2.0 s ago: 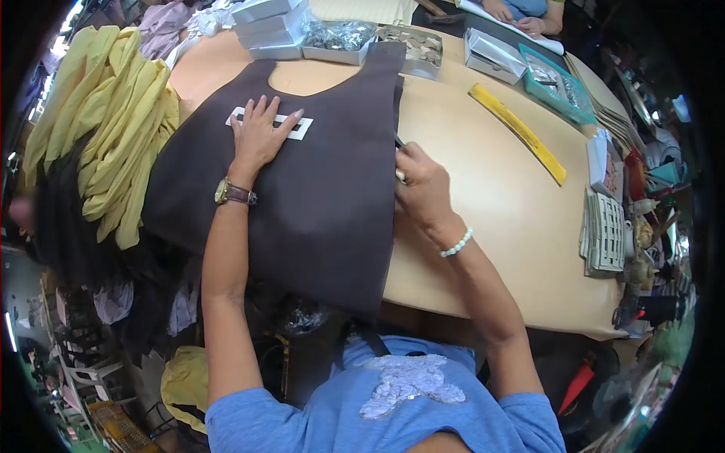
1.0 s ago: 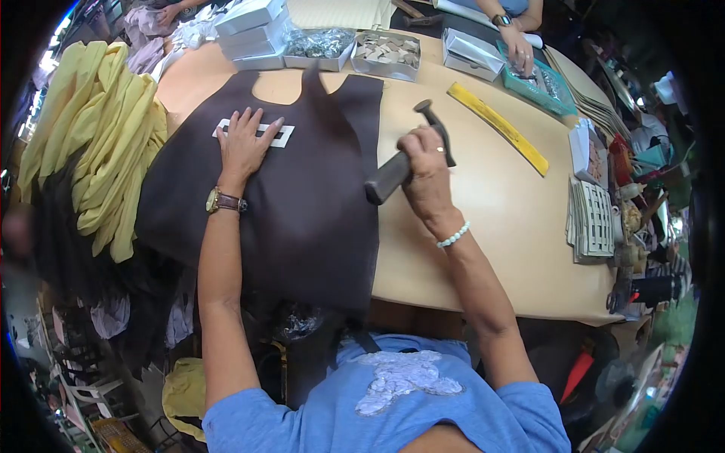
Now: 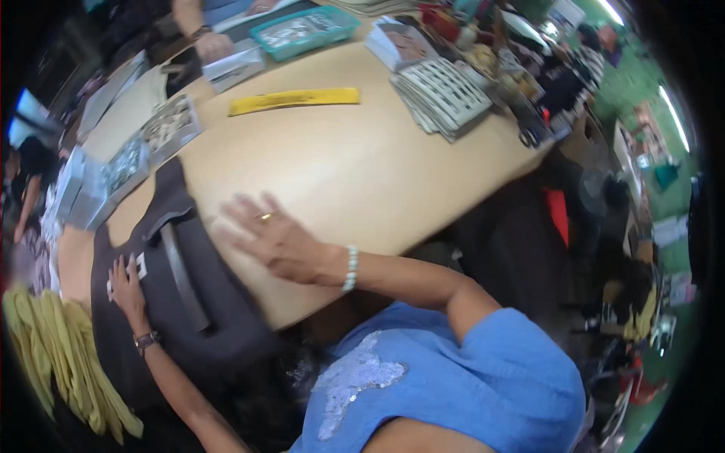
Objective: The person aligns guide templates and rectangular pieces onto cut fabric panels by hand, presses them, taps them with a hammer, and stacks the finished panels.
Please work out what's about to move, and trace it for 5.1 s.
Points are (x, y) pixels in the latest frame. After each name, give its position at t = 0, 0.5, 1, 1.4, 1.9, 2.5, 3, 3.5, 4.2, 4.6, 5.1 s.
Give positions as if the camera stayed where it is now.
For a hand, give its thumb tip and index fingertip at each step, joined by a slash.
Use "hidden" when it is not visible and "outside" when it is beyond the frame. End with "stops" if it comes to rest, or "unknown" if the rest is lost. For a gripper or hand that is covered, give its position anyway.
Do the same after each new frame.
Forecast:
dark brown fabric panel: hidden (525, 245) (527, 242) (541, 206) (395, 180) (373, 181) (350, 201) (342, 206) (346, 211) (346, 208) (338, 229)
left hand: (131, 267)/(126, 255) (126, 261)/(110, 252) (164, 259)/(134, 240) (442, 252)/(433, 196) (309, 204)/(298, 187) (295, 203)/(294, 194) (249, 218)/(250, 209) (237, 225)/(235, 218) (244, 228)/(240, 224) (251, 226)/(240, 222) (243, 224)/(240, 220)
right hand: (252, 252)/(218, 227) (489, 212)/(501, 204) (484, 201)/(484, 194) (579, 194)/(571, 182) (346, 334)/(355, 324) (329, 256)/(336, 254) (399, 306)/(384, 308) (403, 135)/(417, 123) (418, 142)/(430, 124) (424, 134)/(432, 122) (451, 131)/(451, 127)

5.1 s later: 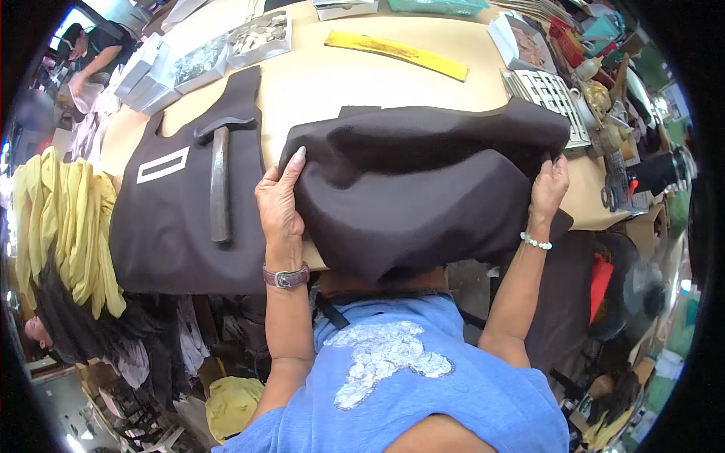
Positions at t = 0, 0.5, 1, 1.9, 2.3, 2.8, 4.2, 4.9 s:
dark brown fabric panel: (397, 198) (422, 199) (437, 195) (396, 191) (400, 190) hidden (422, 194) (407, 199)
dark brown fabric panel: (476, 142) (497, 142) (524, 152) (545, 306) (542, 300) (554, 290) (515, 304) (515, 304)
left hand: (300, 154)/(298, 149) (265, 136)/(279, 130) (254, 127)/(265, 123) (252, 135)/(254, 124) (256, 135)/(259, 124) unknown
right hand: (544, 153)/(545, 149) (555, 146)/(551, 147) (579, 160)/(572, 162) (598, 299)/(609, 320) (577, 298)/(579, 301) (600, 274)/(607, 291) (461, 179)/(484, 140) unknown

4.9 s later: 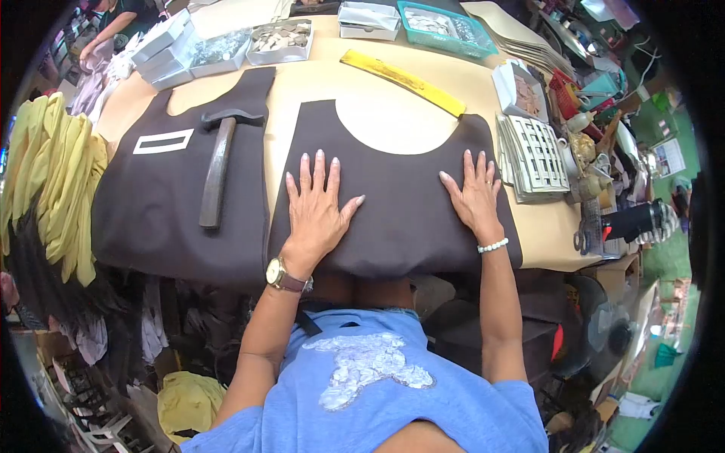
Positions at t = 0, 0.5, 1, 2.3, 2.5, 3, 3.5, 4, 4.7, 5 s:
dark brown fabric panel: (394, 215) (396, 222) (376, 223) (394, 228) (394, 228) (401, 214) (387, 183) (391, 177) stops
yellow guide template strip: (404, 80) (404, 80) (395, 75) (392, 195) (391, 177) (388, 165) (384, 111) (391, 113) (391, 113) (392, 121)
left hand: (359, 198)/(334, 160) (374, 243)/(354, 198) (372, 252)/(351, 207) (333, 222)/(309, 185) (333, 207)/(311, 170) (352, 169)/(321, 137) (355, 113)/(326, 87) (334, 112)/(311, 88) (329, 110)/(309, 92) (319, 117)/(305, 97)

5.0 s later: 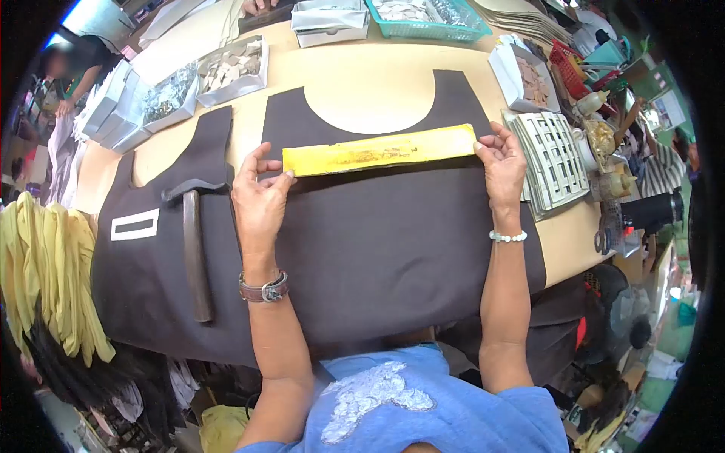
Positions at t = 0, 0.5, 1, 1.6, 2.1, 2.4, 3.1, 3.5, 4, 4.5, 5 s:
left hand: (288, 173)/(267, 146) (287, 178)/(275, 158) (289, 173)/(275, 155) (287, 171)/(273, 153) (285, 172)/(271, 153) (283, 172)/(274, 154) (286, 172)/(274, 154) (382, 188)/(370, 164) (381, 182)/(372, 165) (379, 178)/(377, 159) (379, 181)/(377, 159)
right hand: (477, 143)/(489, 124) (480, 150)/(487, 140) (484, 146)/(489, 133) (485, 147)/(492, 134) (485, 147)/(492, 134) (485, 147)/(492, 134) (474, 153)/(479, 138) (473, 154)/(471, 147) (474, 154)/(468, 152) (577, 196)/(579, 188) (551, 198)/(565, 190)

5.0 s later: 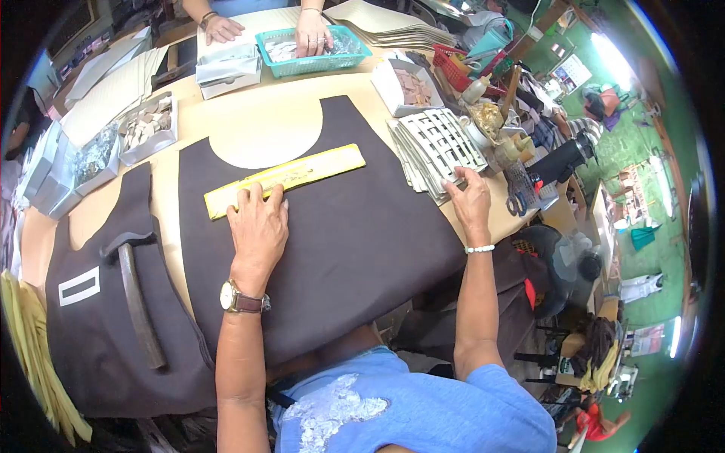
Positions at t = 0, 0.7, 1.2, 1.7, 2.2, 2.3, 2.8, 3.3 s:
white rectangular slotted piece: hidden (305, 131) (295, 204) stops
left hand: (282, 205)/(277, 186) (223, 202)/(227, 169) (231, 207)/(229, 171) (246, 220)/(233, 170) (245, 219)/(233, 168) (246, 220)/(234, 168) (248, 219)/(235, 168) (248, 220)/(239, 171)
right hand: (447, 181)/(458, 170) (359, 160)/(350, 147) (335, 186)/(337, 159) (334, 184)/(339, 157) (340, 184)/(348, 160) (339, 185)/(347, 160) (340, 184)/(347, 161) (339, 184)/(341, 170)

